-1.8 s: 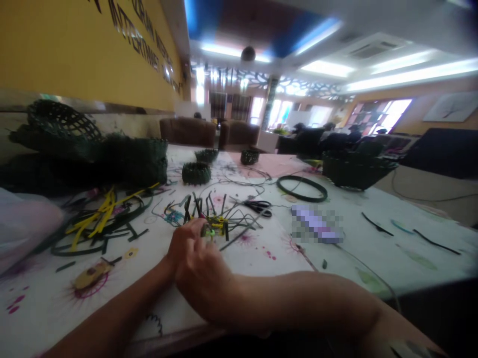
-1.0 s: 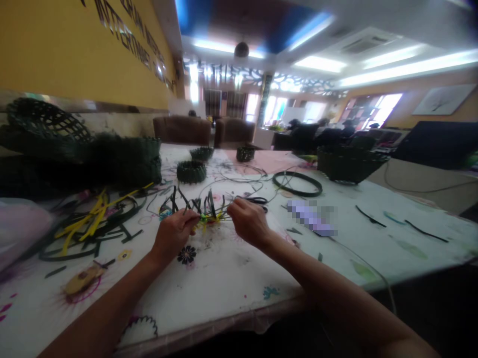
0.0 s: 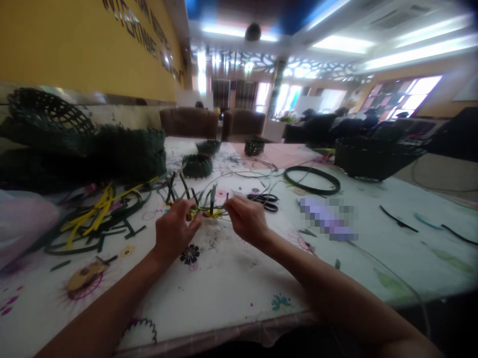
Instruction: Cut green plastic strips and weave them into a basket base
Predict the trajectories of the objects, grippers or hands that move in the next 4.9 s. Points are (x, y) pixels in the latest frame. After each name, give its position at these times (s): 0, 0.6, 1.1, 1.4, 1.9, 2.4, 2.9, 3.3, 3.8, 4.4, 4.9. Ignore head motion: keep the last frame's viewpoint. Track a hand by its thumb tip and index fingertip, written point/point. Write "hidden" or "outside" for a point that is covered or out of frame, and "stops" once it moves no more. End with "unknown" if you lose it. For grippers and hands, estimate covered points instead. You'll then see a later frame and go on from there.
left hand: (198, 212)/(195, 208) (198, 207)/(194, 206) (196, 209)/(196, 211) (195, 211)/(196, 213) (199, 210)/(197, 213) (198, 210)/(199, 212) (194, 208)/(197, 201) (199, 210)/(199, 208) (199, 209)/(199, 209) (205, 214)/(207, 214) (208, 217)/(206, 215)
right hand: (227, 204)/(228, 214) (224, 208)/(230, 219) (228, 203)/(231, 213) (228, 205)/(232, 215) (227, 208)/(233, 218) (231, 204)/(234, 214) (232, 207)/(237, 218) (234, 207)/(234, 216) (229, 209)/(226, 211) (227, 210)/(225, 218) (225, 211)/(226, 220)

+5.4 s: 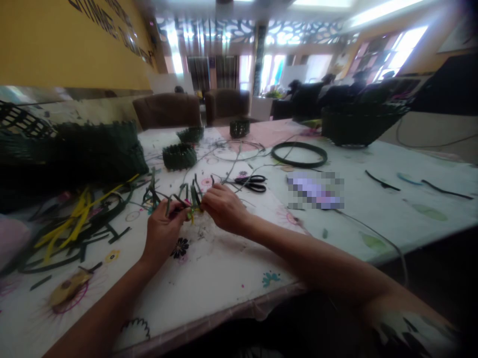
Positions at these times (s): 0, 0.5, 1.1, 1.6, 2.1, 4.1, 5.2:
green woven basket base with yellow ties and long trailing strips: (187, 208) (189, 206) (190, 209) (190, 210) (198, 209) (190, 206) (185, 209)
left hand: (189, 208)/(187, 208) (185, 206)/(183, 212) (192, 217)/(192, 223) (184, 209)/(184, 216) (200, 220)/(198, 226) (179, 207)/(178, 212) (181, 207)/(180, 210)
right hand: (202, 201)/(207, 210) (210, 196)/(211, 204) (208, 210)/(210, 217) (206, 215)/(206, 224) (217, 184)/(219, 192) (202, 227)/(206, 236) (207, 211)/(205, 215)

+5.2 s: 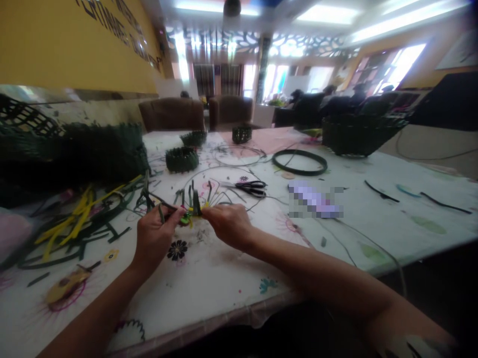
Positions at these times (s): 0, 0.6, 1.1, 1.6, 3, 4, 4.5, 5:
green woven basket base with yellow ties and long trailing strips: (187, 211) (187, 205) (193, 192) (184, 205) (185, 210) stops
left hand: (183, 209)/(182, 212) (182, 213)/(186, 200) (162, 208)/(166, 192) (171, 206)/(171, 193) (193, 215)/(191, 216) (193, 217)/(192, 216) (196, 220)/(192, 221) (192, 217)/(188, 219)
right hand: (208, 214)/(206, 218) (213, 205)/(213, 212) (221, 191)/(219, 197) (213, 202)/(215, 210) (206, 217)/(203, 221) (208, 215)/(201, 216) (204, 213)/(207, 217) (201, 215)/(204, 218)

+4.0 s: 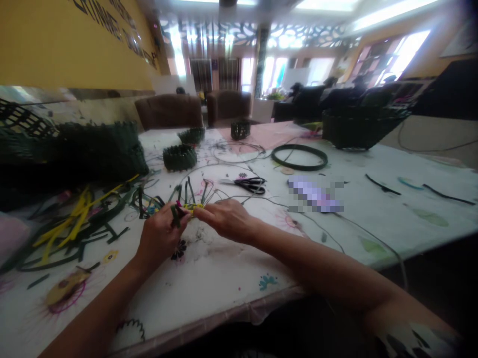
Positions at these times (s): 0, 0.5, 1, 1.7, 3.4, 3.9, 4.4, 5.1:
right hand: (206, 214)/(198, 214) (201, 212)/(204, 215) (198, 214)/(201, 217) (204, 219)/(205, 228) (190, 216)/(186, 210) (208, 215)/(199, 208) (205, 217)/(203, 216) (198, 217)/(196, 217)

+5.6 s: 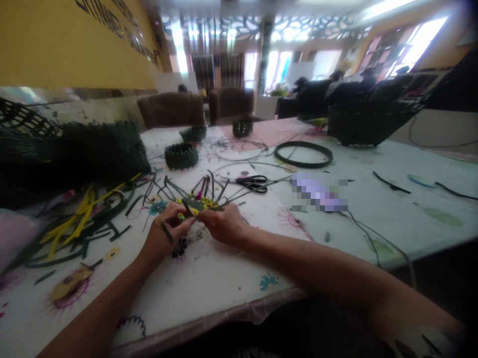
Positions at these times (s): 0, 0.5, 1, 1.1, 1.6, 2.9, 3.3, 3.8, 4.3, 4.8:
green woven basket base with yellow ties and long trailing strips: (188, 206) (188, 206) (186, 208) (186, 207) (187, 209) (183, 206) (184, 206) (186, 210) (187, 216) (187, 213)
left hand: (196, 220)/(192, 217) (195, 223)/(193, 225) (197, 235)/(195, 238) (196, 235)/(195, 240) (192, 238)/(198, 236) (189, 224)/(182, 234) (188, 227)/(188, 232) (184, 244)/(193, 236) (189, 237)/(188, 239) (185, 229)/(176, 241)
right hand: (205, 217)/(203, 221) (207, 222)/(204, 224) (213, 232)/(208, 236) (212, 233)/(207, 237) (207, 235)/(207, 240) (209, 230)/(201, 231) (207, 230)/(200, 230) (205, 226)/(202, 231) (205, 240)/(198, 236) (204, 238)/(196, 234)

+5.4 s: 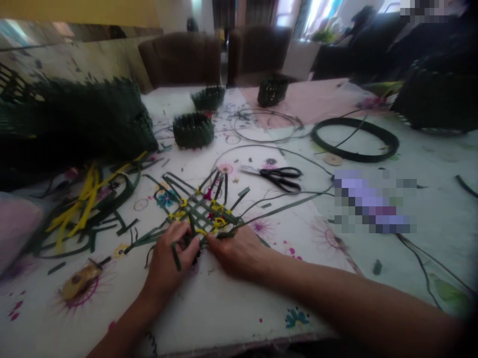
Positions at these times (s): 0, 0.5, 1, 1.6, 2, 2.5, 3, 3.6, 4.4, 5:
green woven basket base with yellow ties and long trailing strips: (200, 212) (198, 214) (195, 213) (198, 215) (202, 216) (199, 217) (188, 215) (158, 215) (148, 215) (134, 222)
left hand: (197, 235)/(190, 243) (197, 234)/(192, 239) (200, 238)/(199, 242) (199, 239)/(202, 243) (204, 250)/(204, 250) (206, 252)/(204, 250) (195, 242)/(193, 240) (184, 239)/(183, 240) (173, 230)/(169, 228) (175, 233)/(173, 238)
right hand: (217, 247)/(208, 239) (219, 248)/(208, 240) (218, 248)/(209, 242) (219, 245)/(218, 244) (225, 249)/(221, 247) (222, 246)/(219, 246) (222, 245)/(210, 238) (221, 239)/(207, 230) (219, 233)/(212, 225) (227, 232)/(225, 237)

